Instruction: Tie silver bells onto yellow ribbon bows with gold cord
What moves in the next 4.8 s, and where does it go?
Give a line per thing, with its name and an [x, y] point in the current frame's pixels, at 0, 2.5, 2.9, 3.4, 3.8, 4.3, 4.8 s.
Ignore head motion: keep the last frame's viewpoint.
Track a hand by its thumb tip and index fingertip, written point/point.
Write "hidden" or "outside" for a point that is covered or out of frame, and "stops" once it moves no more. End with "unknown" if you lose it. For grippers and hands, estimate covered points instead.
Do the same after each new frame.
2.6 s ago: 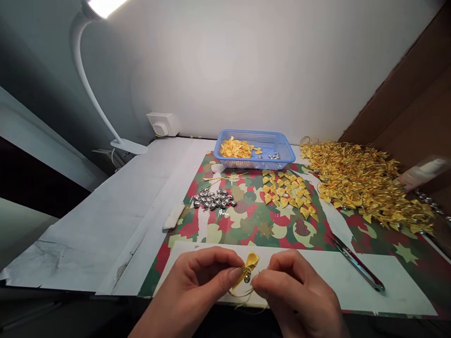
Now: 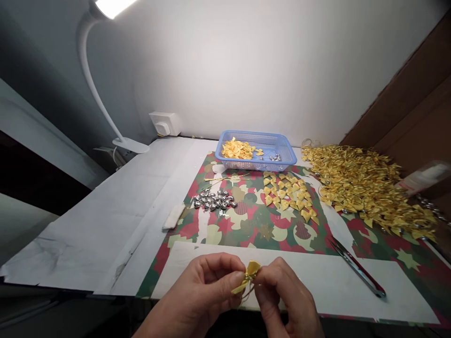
yellow ribbon bow with silver bell and gold loop: [249, 277] [252, 274] [256, 282] [254, 283] [256, 279] [250, 265] [249, 266]
needle with thin gold thread: [247, 295] [286, 288] [268, 301] [264, 305] [268, 303] [265, 289] hidden
left hand: [251, 271]/[245, 272] [248, 272]/[254, 279] [248, 278]/[256, 281] [245, 281]/[251, 291] [252, 279]/[256, 277] [244, 265]/[250, 265] [245, 268]/[253, 277]
right hand: [259, 281]/[252, 295] [307, 274]/[299, 257] [261, 267]/[269, 298] [262, 269]/[268, 304] [263, 267]/[268, 300] [269, 272]/[272, 296] [261, 271]/[251, 283]

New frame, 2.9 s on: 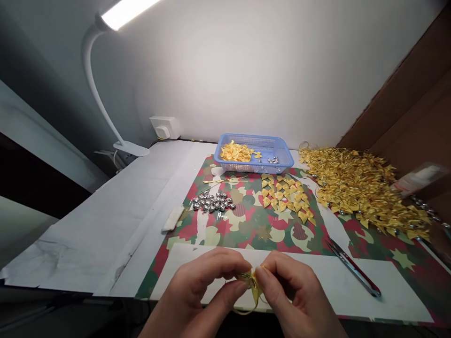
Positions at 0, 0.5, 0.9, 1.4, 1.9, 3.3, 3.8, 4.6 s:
yellow ribbon bow with silver bell and gold loop: [252, 282] [250, 282] [253, 279] [247, 265] [246, 267] [248, 266] [247, 269] [248, 270]
needle with thin gold thread: [264, 300] [260, 303] [264, 301] [262, 289] hidden hidden hidden hidden
left hand: [245, 278]/[253, 281] [242, 281]/[247, 291] [249, 278]/[252, 277] [241, 266]/[248, 266] [242, 268]/[250, 277] [236, 265]/[251, 272] [243, 272]/[251, 274] [249, 272]/[253, 266]
right hand: [257, 267]/[265, 297] [259, 269]/[264, 303] [260, 266]/[264, 300] [266, 272]/[268, 296] [258, 272]/[249, 283] [259, 275]/[253, 291] [257, 268]/[252, 272] [261, 273]/[251, 273]

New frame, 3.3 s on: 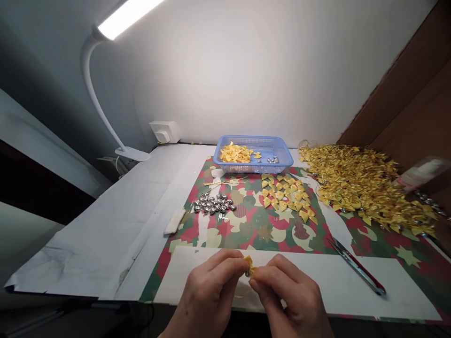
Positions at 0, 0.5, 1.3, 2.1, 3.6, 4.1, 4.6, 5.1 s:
yellow ribbon bow with silver bell and gold loop: [249, 267] [248, 270] [249, 271] [241, 247] [247, 249] [239, 245] [238, 243] [235, 247]
needle with thin gold thread: hidden hidden hidden [270, 270] hidden [240, 282] [237, 276] [239, 278]
left hand: [238, 266]/[252, 273] [244, 273]/[252, 275] [250, 273]/[254, 267] [232, 258]/[242, 250] [245, 256]/[246, 259] [239, 246]/[241, 240] [234, 239]/[239, 231] [231, 235]/[235, 226]
right hand: [260, 276]/[254, 292] [258, 268]/[253, 273] [262, 273]/[252, 274] [274, 256]/[261, 239] unknown

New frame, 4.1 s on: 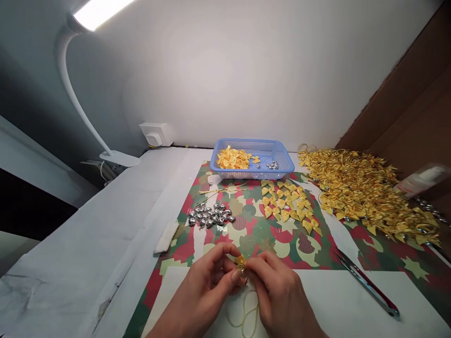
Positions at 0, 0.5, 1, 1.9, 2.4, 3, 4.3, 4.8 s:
yellow ribbon bow with silver bell and gold loop: [241, 265] [240, 262] [237, 267] [234, 263] [233, 262] [238, 264] [234, 263] [254, 275]
needle with thin gold thread: [244, 311] [241, 305] [243, 306] [261, 259] [286, 259] [290, 265] [341, 259] [364, 275]
left hand: [242, 266]/[244, 259] [236, 258]/[240, 248] [232, 253]/[236, 242] [223, 262]/[237, 253] [222, 254]/[231, 259] [222, 244]/[218, 245] [234, 256]/[235, 275] [261, 264]/[251, 262]
right hand: [254, 271]/[242, 278] [254, 266]/[242, 272] [254, 269]/[242, 279] [285, 230]/[289, 236] [336, 234]/[341, 239] [330, 241]/[333, 247] unknown

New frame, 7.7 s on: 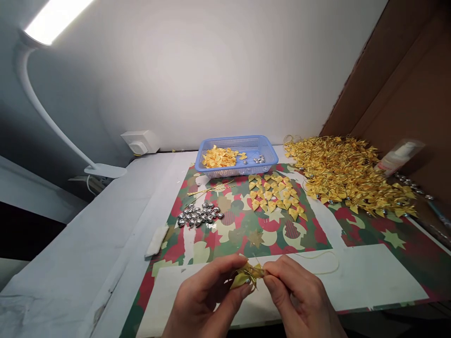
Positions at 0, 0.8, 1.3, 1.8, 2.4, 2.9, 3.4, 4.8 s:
yellow ribbon bow with silver bell and gold loop: [249, 275] [249, 263] [253, 276] [257, 289] [255, 286] [254, 278] [252, 283] [388, 203]
red-handled thread snips: [266, 272] [355, 244] stops
needle with thin gold thread: [317, 264] [331, 262] stops
left hand: [250, 285]/[247, 261] [252, 270]/[245, 245] [246, 271]/[257, 264] [261, 296]/[258, 274] [264, 299]/[261, 269] unknown
right hand: [268, 274]/[260, 284] [308, 254]/[303, 244] [262, 290]/[257, 298] [273, 256]/[271, 271] [277, 284]/[265, 258] [256, 294]/[245, 280] [279, 287]/[264, 273] [397, 195]/[393, 205]

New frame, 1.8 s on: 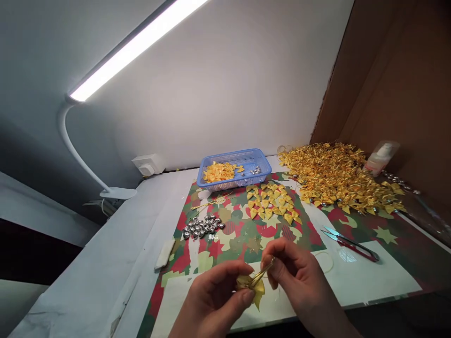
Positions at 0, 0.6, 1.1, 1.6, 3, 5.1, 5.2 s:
yellow ribbon bow with silver bell and gold loop: [252, 284] [250, 282] [249, 276] [249, 280] [371, 202] hidden hidden
needle with thin gold thread: [324, 264] [324, 264] [324, 264] [324, 264] [324, 264] [288, 273] [271, 275]
right hand: [264, 254]/[264, 269] [270, 280]/[257, 257] [252, 290]/[241, 276] [274, 284]/[257, 270] [378, 193]/[376, 203] unknown

